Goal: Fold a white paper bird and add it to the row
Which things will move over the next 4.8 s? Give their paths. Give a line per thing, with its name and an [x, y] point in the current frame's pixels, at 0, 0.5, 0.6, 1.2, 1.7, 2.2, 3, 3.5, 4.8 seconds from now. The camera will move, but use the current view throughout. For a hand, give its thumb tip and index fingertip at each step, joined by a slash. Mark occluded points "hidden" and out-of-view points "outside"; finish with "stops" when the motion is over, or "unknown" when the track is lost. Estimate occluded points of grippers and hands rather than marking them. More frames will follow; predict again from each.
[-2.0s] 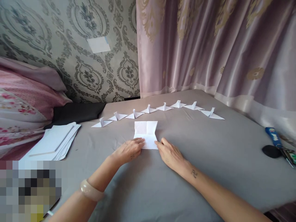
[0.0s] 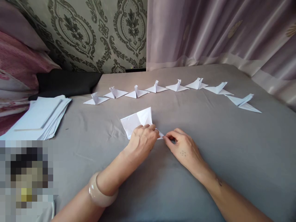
white origami paper: [141, 123] [141, 123] [141, 123] [140, 122] [143, 125] [143, 125] [142, 125] [142, 126] [155, 127]
left hand: [156, 135]/[152, 141] [155, 135]/[153, 141] [155, 136]/[153, 141] [154, 135]/[152, 141] [142, 137]/[141, 138] [141, 136]/[138, 137] [143, 131]/[134, 136] [141, 132]/[131, 136] [136, 147]/[140, 147]
right hand: [166, 137]/[166, 141] [174, 140]/[168, 139] [174, 142]/[164, 138] [172, 143]/[161, 134] [167, 147]/[158, 140] [158, 149]/[157, 139] [150, 147]/[150, 134] [157, 150]/[153, 141] [153, 146]/[155, 147]

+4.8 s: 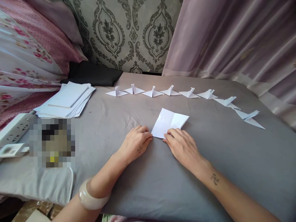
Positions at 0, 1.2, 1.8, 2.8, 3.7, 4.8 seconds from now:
left hand: [151, 137]/[152, 139] [152, 133]/[150, 136] [156, 136]/[158, 140] [162, 142]/[164, 137] [162, 142]/[167, 135] [160, 144]/[166, 138]
right hand: [166, 138]/[166, 140] [165, 129]/[168, 137] [166, 130]/[169, 135] [171, 132]/[177, 139] [184, 120]/[180, 122] [175, 141]/[167, 135]

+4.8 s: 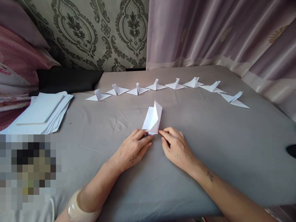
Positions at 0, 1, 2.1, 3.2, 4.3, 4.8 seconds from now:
left hand: [150, 144]/[156, 136] [148, 131]/[144, 131] [153, 145]/[156, 134] [151, 138]/[157, 134] [151, 140]/[158, 134] [150, 142]/[159, 134]
right hand: [165, 138]/[157, 132] [166, 136]/[158, 132] [167, 142]/[156, 133] [169, 134]/[166, 123] [170, 134]/[161, 132] [170, 137]/[159, 138]

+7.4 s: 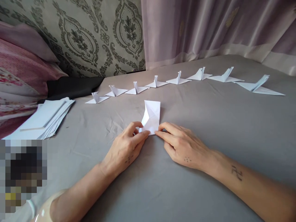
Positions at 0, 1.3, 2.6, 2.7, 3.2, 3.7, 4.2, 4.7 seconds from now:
white origami paper: [151, 118] [146, 119] [147, 118] [148, 118] [149, 117] [149, 117] [150, 121] [158, 117]
left hand: [144, 137]/[149, 133] [139, 133]/[140, 126] [143, 139]/[151, 137] [146, 138]/[152, 137] [144, 134]/[149, 134] [143, 140]/[148, 140] [126, 128]/[138, 127] [160, 137]/[166, 125]
right hand: [169, 140]/[155, 137] [158, 144]/[150, 133] [159, 142]/[156, 137] [167, 136]/[160, 136] [163, 141]/[152, 135] [160, 143]/[151, 136] [170, 138]/[162, 132] [169, 135]/[169, 123]

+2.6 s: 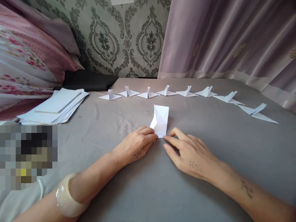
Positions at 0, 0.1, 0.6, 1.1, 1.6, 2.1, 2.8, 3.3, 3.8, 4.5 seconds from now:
white origami paper: [160, 121] [161, 122] [161, 121] [161, 121] [162, 125] [171, 123] [167, 130] [162, 120] [163, 122] [161, 121]
left hand: [154, 140]/[160, 140] [156, 140]/[160, 140] [154, 136]/[157, 137] [153, 141]/[155, 142] [139, 127]/[148, 128] [170, 140]/[175, 131] [168, 144]/[174, 140] [174, 140]/[176, 132] [168, 138]/[164, 142] [171, 139]/[166, 136]
right hand: [168, 145]/[164, 141] [175, 141]/[167, 140] [171, 144]/[161, 138] [169, 146]/[160, 138] [178, 143]/[171, 137] [177, 140]/[178, 130] [184, 125]/[179, 117] [183, 144]/[175, 140] [181, 141]/[174, 132] [180, 137]/[174, 135]

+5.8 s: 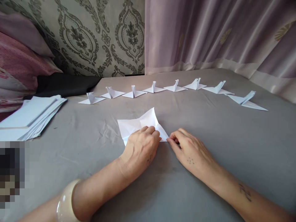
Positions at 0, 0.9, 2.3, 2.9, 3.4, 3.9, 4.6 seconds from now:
left hand: [158, 138]/[154, 144] [157, 139]/[153, 147] [149, 135]/[143, 143] [148, 138]/[145, 136] [139, 134]/[139, 137] [141, 131]/[139, 136] [131, 133]/[131, 137]
right hand: [170, 139]/[171, 144] [182, 148]/[171, 150] [165, 156]/[160, 147] [159, 150]/[155, 138] [154, 151]/[151, 137] [151, 156]/[147, 139] [159, 155]/[160, 151]

